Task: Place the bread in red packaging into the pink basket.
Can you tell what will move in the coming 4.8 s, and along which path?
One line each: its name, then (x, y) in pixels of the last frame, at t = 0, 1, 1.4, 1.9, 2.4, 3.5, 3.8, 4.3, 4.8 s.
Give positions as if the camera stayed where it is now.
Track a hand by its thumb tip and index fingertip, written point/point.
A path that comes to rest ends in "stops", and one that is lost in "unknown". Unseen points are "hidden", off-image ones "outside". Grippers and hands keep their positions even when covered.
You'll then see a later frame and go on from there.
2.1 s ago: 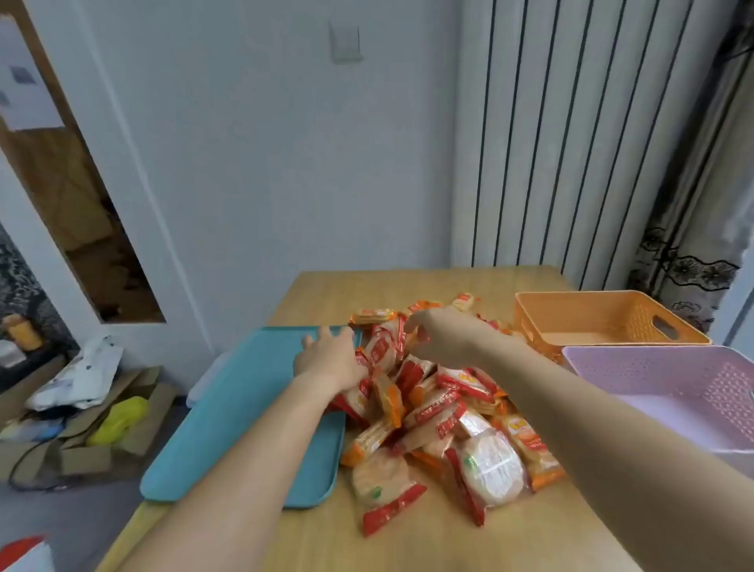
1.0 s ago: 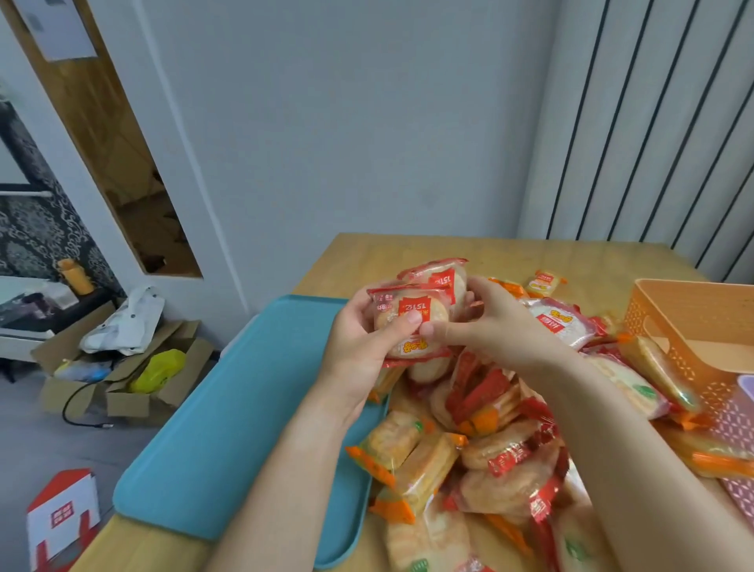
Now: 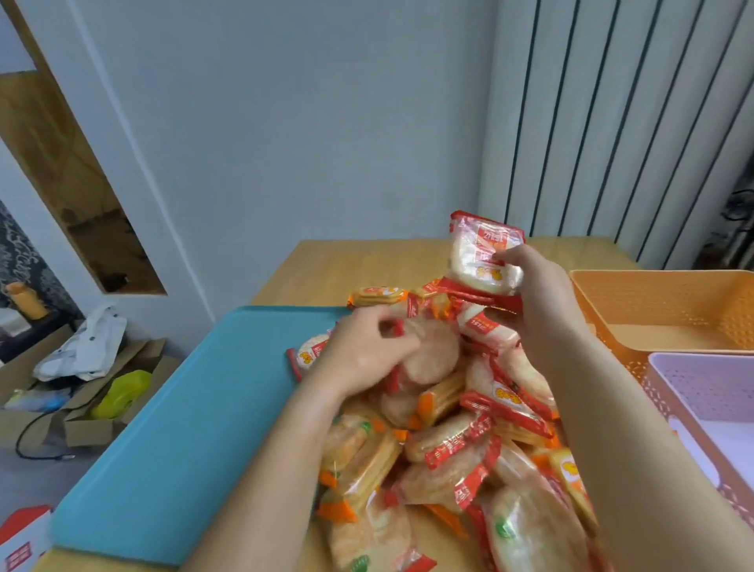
red-wrapped round bread: (483, 255) (492, 254) (496, 234) outside outside outside outside outside (703, 416)
red-wrapped round bread: (426, 350) (396, 340) (410, 254) outside (744, 489) (661, 431) (676, 428) (690, 464) (695, 462)
left hand: (425, 338)/(415, 327) (404, 370)/(394, 296) (433, 242)/(428, 250) outside (696, 452)/(705, 408) (686, 414)/(687, 397) (692, 423)/(723, 383) (734, 437)/(739, 438) outside/(721, 349)
right hand: (494, 255)/(486, 263) (503, 251)/(500, 263) (514, 229)/(560, 226) outside outside/(748, 411) outside/(753, 402) (709, 395)/(725, 387) outside outside/(717, 401)

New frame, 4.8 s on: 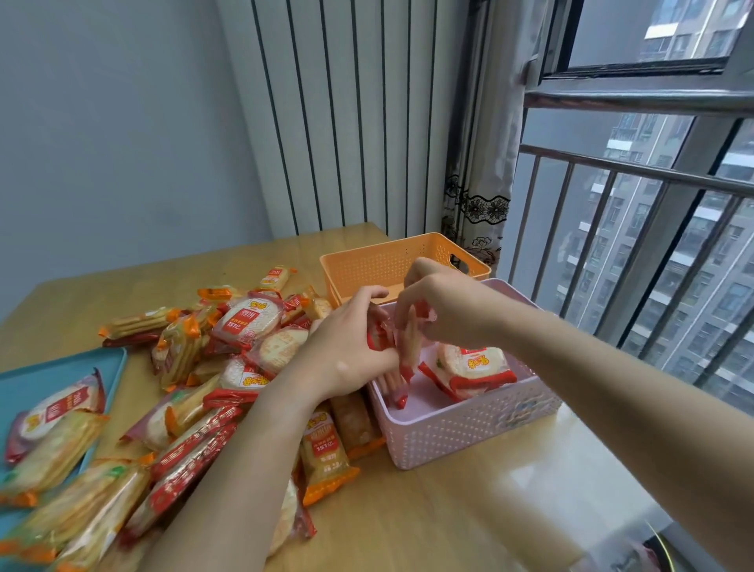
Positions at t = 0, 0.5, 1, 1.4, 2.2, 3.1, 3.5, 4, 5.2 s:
red-wrapped round bread: (408, 342) (403, 367) (407, 372) (407, 375) (412, 379) (416, 386) (414, 378) (411, 368) hidden
red-wrapped round bread: (384, 377) (384, 383) (386, 383) (382, 383) (380, 391) (382, 395) (385, 394) (381, 367) hidden
red-wrapped round bread: (246, 321) (246, 321) (246, 321) (246, 321) (246, 321) (246, 321) (246, 321) hidden (159, 341)
left hand: (412, 356)/(392, 292) (404, 345)/(415, 328) (411, 347)/(412, 329) (406, 321)/(407, 326) (431, 345)/(422, 334) (436, 351)/(441, 324) (434, 353)/(437, 295) (314, 317)/(329, 315) (152, 349)/(131, 316)
right hand: (421, 330)/(396, 329) (471, 337)/(449, 309) (461, 387)/(443, 360) (446, 308)/(433, 301) (469, 310)/(475, 309) (472, 362)/(481, 339) (454, 372)/(441, 318) (395, 303)/(377, 278) (240, 291)/(245, 287)

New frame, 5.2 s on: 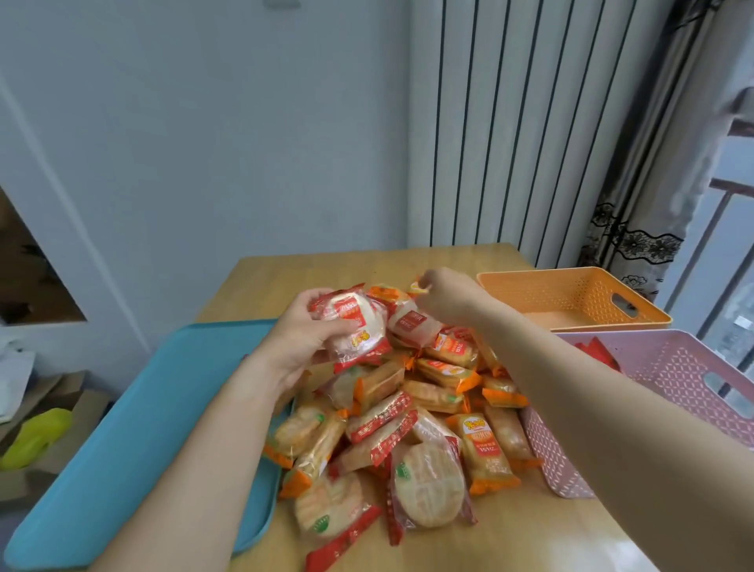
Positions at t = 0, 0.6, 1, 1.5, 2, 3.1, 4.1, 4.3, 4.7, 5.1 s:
red-wrapped round bread: (353, 324) (276, 355) (261, 318) (342, 503) (361, 535) (642, 386) (591, 371) (595, 413) (589, 422) (586, 422)
red-wrapped round bread: (413, 324) (370, 292) (394, 349) (432, 504) (445, 486) (741, 423) outside (733, 421) (694, 408) (708, 333)
red-wrapped round bread: (331, 509) (331, 509) (331, 509) (335, 526) (339, 543) hidden hidden hidden hidden hidden
red-wrapped round bread: hidden (272, 373) (259, 335) hidden hidden hidden hidden hidden hidden hidden
left hand: (358, 331)/(342, 301) (291, 355)/(273, 352) (277, 326)/(261, 298) (351, 513)/(340, 464) (384, 553)/(343, 461) (701, 401)/(620, 327) (561, 361)/(601, 334) (549, 382)/(601, 391) (550, 377)/(582, 405) (563, 401)/(586, 430)
right hand: (421, 296)/(420, 293) (376, 299)/(384, 284) (401, 356)/(396, 335) (430, 486)/(404, 420) (430, 467)/(423, 416) (682, 391)/(677, 381) (626, 368)/(623, 367) (646, 411)/(617, 403) (704, 417)/(648, 383) (705, 308)/(697, 315)

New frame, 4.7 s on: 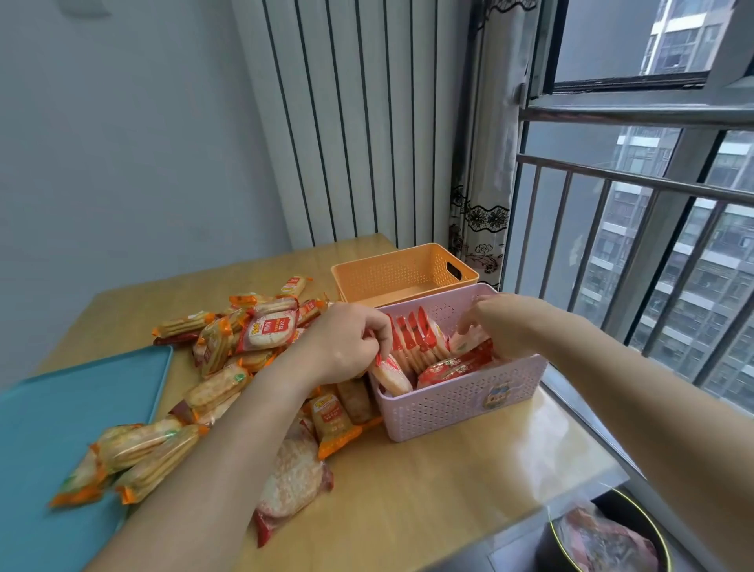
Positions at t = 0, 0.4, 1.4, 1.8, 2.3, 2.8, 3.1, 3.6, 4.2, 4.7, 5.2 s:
red-wrapped round bread: (474, 342) (453, 283) (406, 365) hidden hidden hidden hidden hidden hidden hidden hidden
left hand: (363, 345)/(381, 361) (377, 362)/(392, 381) (410, 335)/(397, 308) (409, 370)/(409, 359) (412, 370)/(407, 355) (400, 365)/(402, 348) (409, 330)/(403, 316) (414, 351)/(422, 360) (405, 353)/(420, 359) (405, 338)/(419, 338) (438, 331)/(445, 339)
right hand: (492, 347)/(458, 330) (467, 263)/(464, 270) (410, 349)/(397, 333) (445, 364)/(430, 367) (452, 289)/(447, 303) (432, 303)/(422, 319) (418, 339)/(398, 346) (471, 364)/(436, 371) (465, 316)/(463, 319) (449, 329)/(433, 337) (469, 315)/(462, 313)

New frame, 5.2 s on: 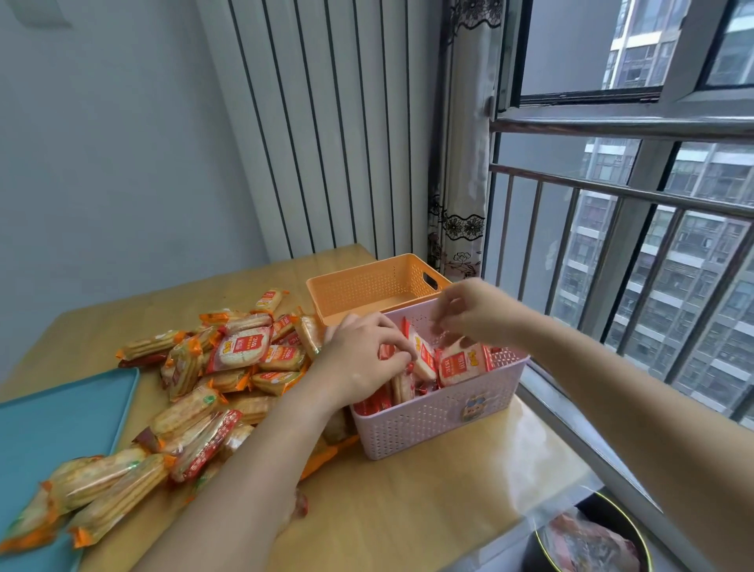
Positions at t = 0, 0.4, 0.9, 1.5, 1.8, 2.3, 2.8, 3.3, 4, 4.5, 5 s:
left hand: (412, 345)/(419, 353) (419, 348)/(427, 357) (431, 384)/(427, 371) (406, 374)/(416, 362) (406, 360)/(409, 334) (437, 369)/(431, 353) (436, 370)/(414, 355) (439, 367)/(422, 326) (372, 345)/(360, 325) (278, 347)/(282, 335) (182, 356)/(194, 352)
right hand: (444, 327)/(436, 325) (466, 358)/(457, 335) (450, 295)/(441, 287) (460, 363)/(439, 354) (449, 355)/(420, 371) (468, 326)/(436, 324) (473, 357)/(443, 323) (455, 342)/(462, 296) (430, 333)/(433, 344) (333, 309)/(335, 314) (228, 375)/(245, 316)

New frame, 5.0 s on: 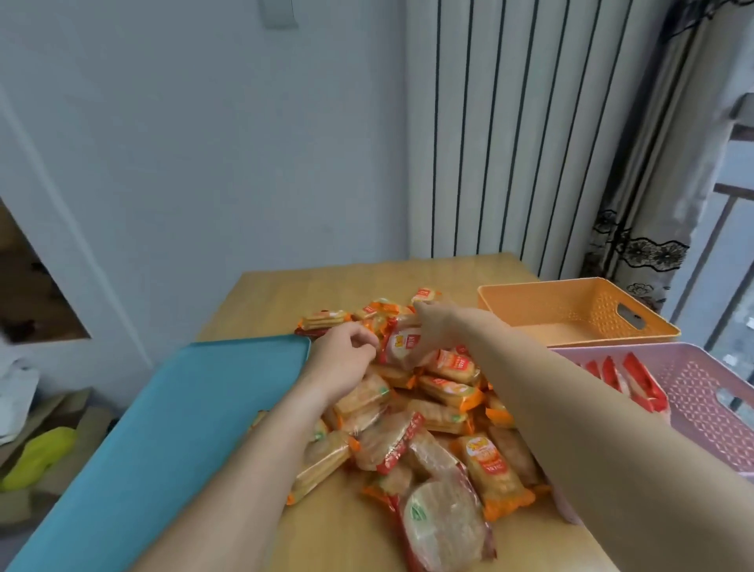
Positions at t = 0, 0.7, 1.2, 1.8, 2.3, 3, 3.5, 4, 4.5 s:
red-wrapped round bread: (404, 343) (378, 308) (343, 413) (287, 416) (305, 354) (269, 342) (321, 342) (615, 369) (626, 368)
red-wrapped round bread: (443, 522) (443, 522) (440, 522) (379, 454) (354, 338) (296, 354) (344, 369) hidden hidden
red-wrapped round bread: (389, 440) (389, 440) (389, 440) (389, 440) (389, 440) (338, 420) (405, 390) (647, 435) (696, 455)
left hand: (370, 344)/(381, 342) (392, 321)/(371, 304) (350, 416)/(335, 405) (288, 414)/(292, 410) (310, 358)/(319, 342) (270, 339)/(270, 334) (322, 341)/(317, 321) (648, 374)/(564, 342) (625, 349)/(592, 340)
right hand: (402, 371)/(413, 313) (375, 356)/(397, 285) (437, 550)/(430, 418) (382, 419)/(410, 443) (354, 343)/(355, 323) (331, 404)/(364, 393) (399, 371)/(407, 340) (632, 375)/(617, 363) (615, 406)/(607, 335)

